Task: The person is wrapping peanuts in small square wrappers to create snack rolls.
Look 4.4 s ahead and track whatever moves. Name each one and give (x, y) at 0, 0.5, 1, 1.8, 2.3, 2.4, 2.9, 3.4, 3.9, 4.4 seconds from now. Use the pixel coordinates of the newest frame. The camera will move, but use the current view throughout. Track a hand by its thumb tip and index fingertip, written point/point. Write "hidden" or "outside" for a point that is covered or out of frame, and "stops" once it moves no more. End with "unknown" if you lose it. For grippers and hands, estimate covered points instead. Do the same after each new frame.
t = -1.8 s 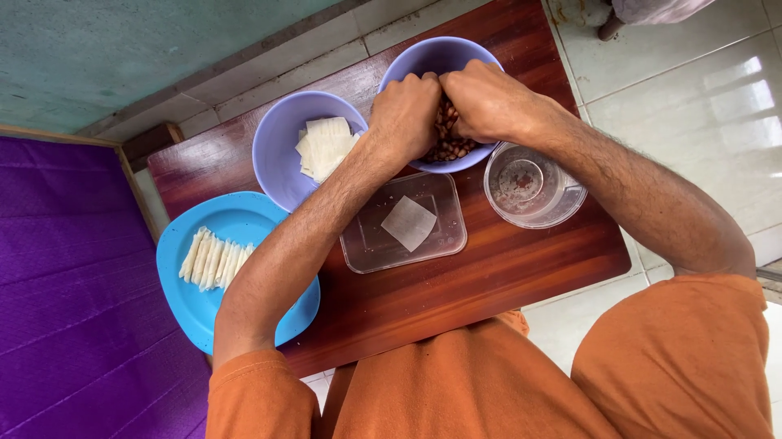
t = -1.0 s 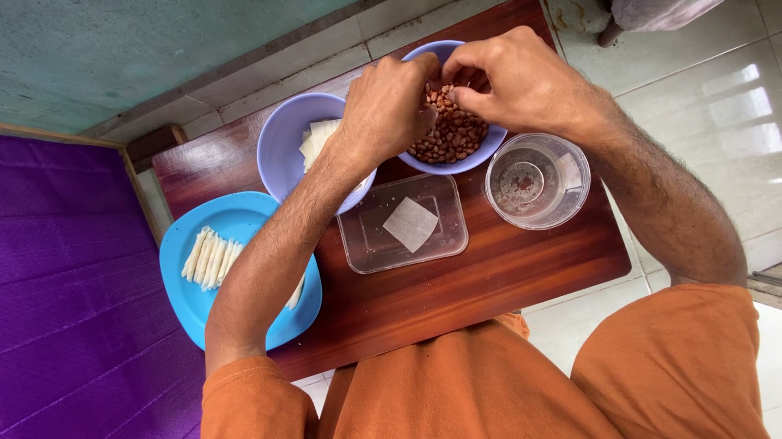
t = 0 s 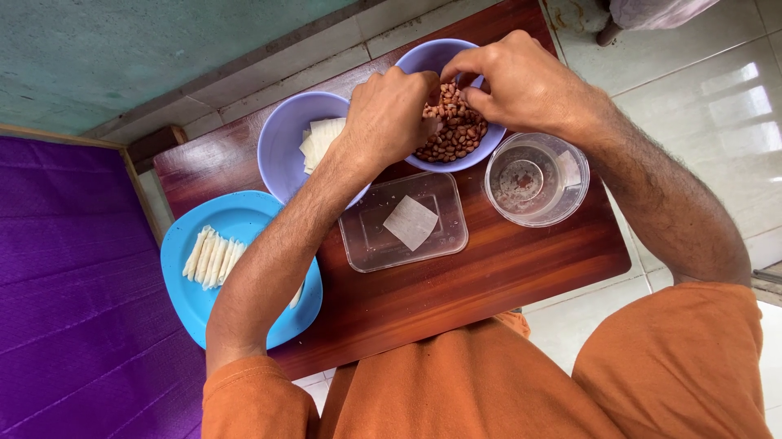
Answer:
left hand: (422, 121)/(427, 96) (424, 127)/(424, 93) (431, 130)/(427, 90) (438, 136)/(444, 106) (414, 116)/(431, 101) (406, 116)/(425, 101) (427, 142)/(422, 101) (425, 125)/(427, 104) (411, 107)/(420, 93) (416, 105)/(433, 77)
right hand: (479, 91)/(450, 71) (472, 96)/(463, 81) (467, 142)/(459, 119) (479, 101)/(464, 95) (476, 147)/(469, 123) (468, 151)/(459, 120) (460, 101)/(446, 92) (483, 99)/(462, 102) (479, 140)/(459, 114) (468, 100)/(452, 89)

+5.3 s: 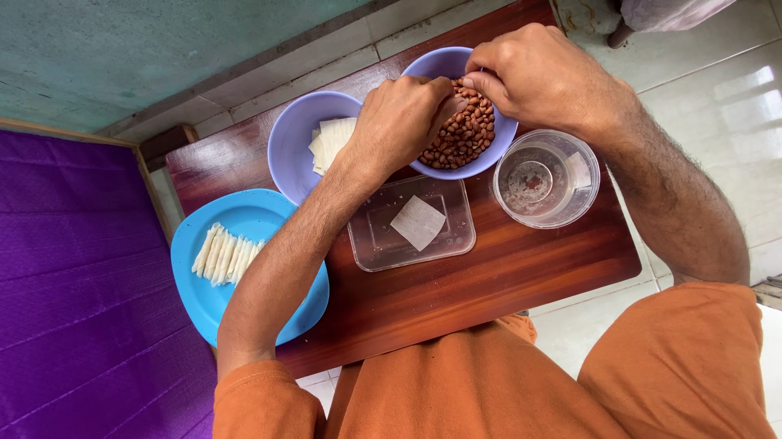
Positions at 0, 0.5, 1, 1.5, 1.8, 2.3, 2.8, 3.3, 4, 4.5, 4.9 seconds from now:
small white square wrapper: (418, 223) (418, 223) (418, 223) (418, 223) (418, 223) (418, 223) (418, 223) (418, 223) (403, 217) stops
small pinch of peanuts: hidden hidden hidden hidden hidden (437, 133) (414, 229) (409, 239) hidden hidden hidden
left hand: (459, 99)/(441, 97) (431, 114)/(433, 96) (424, 113)/(426, 104) (430, 124)/(434, 95) (435, 133)/(435, 105) (442, 146)/(424, 141) (409, 231)/(407, 231) (403, 239)/(403, 234) stops
right hand: (476, 78)/(479, 80) (493, 88)/(493, 79) (484, 86)/(486, 81) (475, 104)/(478, 94) (478, 117)/(483, 109) (449, 136)/(438, 128) (426, 233)/(416, 228) (419, 242)/(412, 237) (420, 241)/(418, 238) (417, 236)/(417, 234) (416, 236)/(418, 232)

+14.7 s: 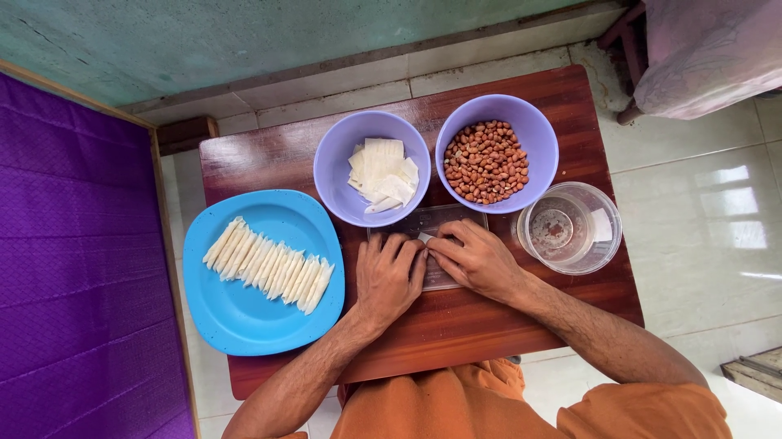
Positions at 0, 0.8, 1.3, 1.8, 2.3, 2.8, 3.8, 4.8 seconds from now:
small white square wrapper: (424, 240) (428, 249) (427, 247) (428, 254) (434, 237) (441, 233) (519, 224) (536, 216)
left hand: (423, 250)/(421, 246) (425, 251)/(422, 248) (425, 252)/(423, 248) (443, 261)/(438, 249) (445, 254)/(437, 217) (457, 249)/(448, 235) (527, 234)/(516, 218) (542, 225)/(528, 208)
right hand: (435, 249)/(428, 243) (435, 252)/(429, 243) (437, 253)/(431, 245) (446, 254)/(441, 245) (451, 244)/(439, 250) (456, 257)/(461, 230) (540, 235)/(566, 206) (529, 251)/(551, 223)

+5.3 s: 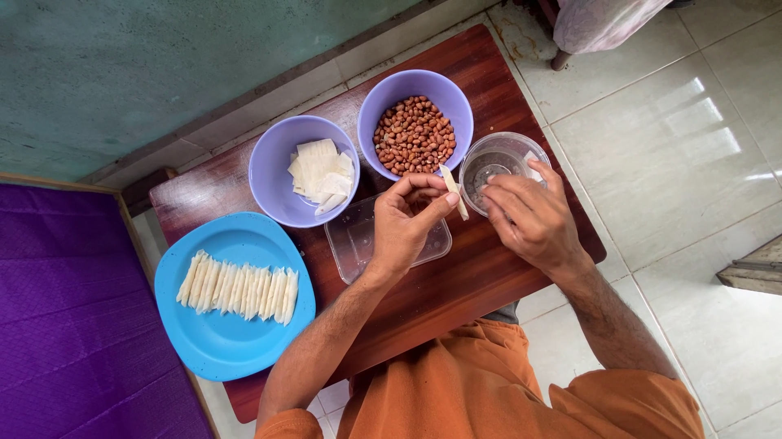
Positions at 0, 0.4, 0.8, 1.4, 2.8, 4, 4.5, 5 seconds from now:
small white square wrapper: (453, 191) (443, 198) (410, 212) (373, 222) (341, 251) (334, 258) stops
left hand: (459, 199)/(445, 183) (446, 206)/(430, 188) (414, 220)/(391, 208) (373, 230)/(350, 228) (356, 253)/(334, 235) (349, 256)/(332, 247) (348, 257)/(330, 247) (354, 264)/(336, 251)
right hand: (484, 196)/(485, 189) (474, 198)/(468, 185) (434, 210)/(417, 205) (395, 216)/(374, 214) (351, 245)/(344, 245) (345, 253)/(345, 252) stops

